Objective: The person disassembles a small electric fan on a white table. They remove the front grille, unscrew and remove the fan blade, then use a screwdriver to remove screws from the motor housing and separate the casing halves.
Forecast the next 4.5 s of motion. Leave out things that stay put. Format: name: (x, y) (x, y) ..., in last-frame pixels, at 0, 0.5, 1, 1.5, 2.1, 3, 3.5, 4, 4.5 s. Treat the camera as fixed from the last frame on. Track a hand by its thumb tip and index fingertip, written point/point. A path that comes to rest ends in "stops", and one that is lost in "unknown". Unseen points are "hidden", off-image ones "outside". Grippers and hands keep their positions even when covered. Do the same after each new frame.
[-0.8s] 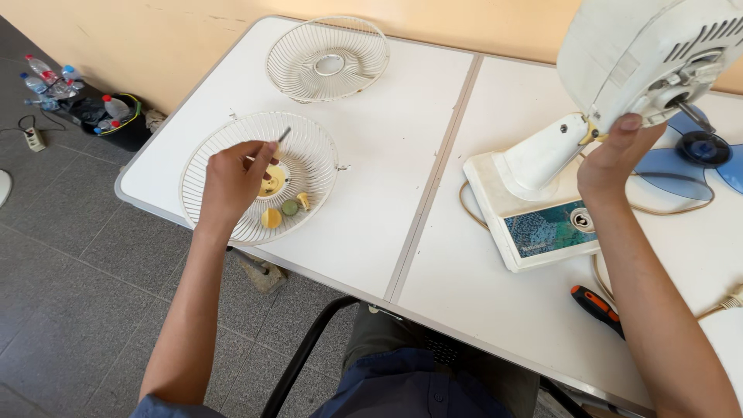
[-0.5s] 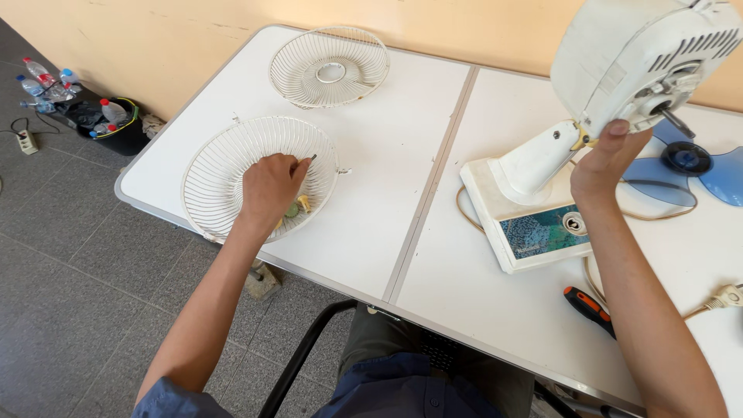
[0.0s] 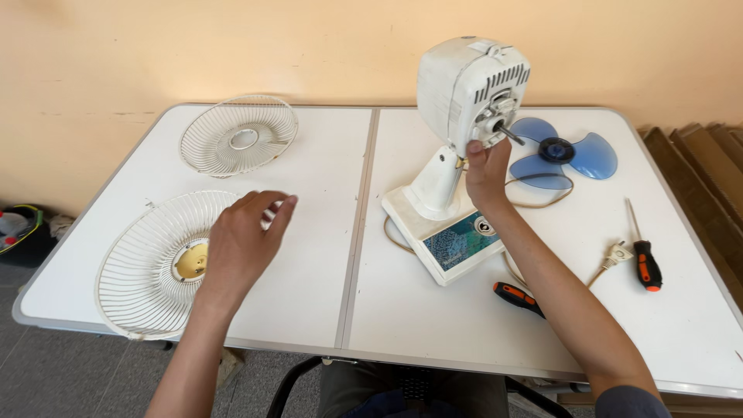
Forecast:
white fan body with motor and base: (450, 165) (446, 156) (434, 159) (428, 160) (430, 162) (425, 169) (429, 160) (446, 170) (453, 181)
white plastic rear motor cover: (443, 84) (439, 74) (433, 90) (429, 91) (354, 62) (338, 161) (325, 154) stops
left hand: (293, 203)/(285, 202) (448, 86)/(424, 37) (422, 79)/(438, 64) (417, 84)/(436, 61) (312, 50)/(348, 38) (310, 147)/(318, 160) (392, 145)/(395, 133) (393, 218)/(387, 185) (402, 180)/(404, 153)
right hand: (475, 144)/(473, 118) (453, 167)/(507, 110) (437, 128)/(496, 77) (434, 137)/(489, 86) (443, 141)/(500, 91) (444, 147)/(500, 97) (450, 146)/(510, 107) (495, 153)/(497, 137) (521, 153)/(515, 136)

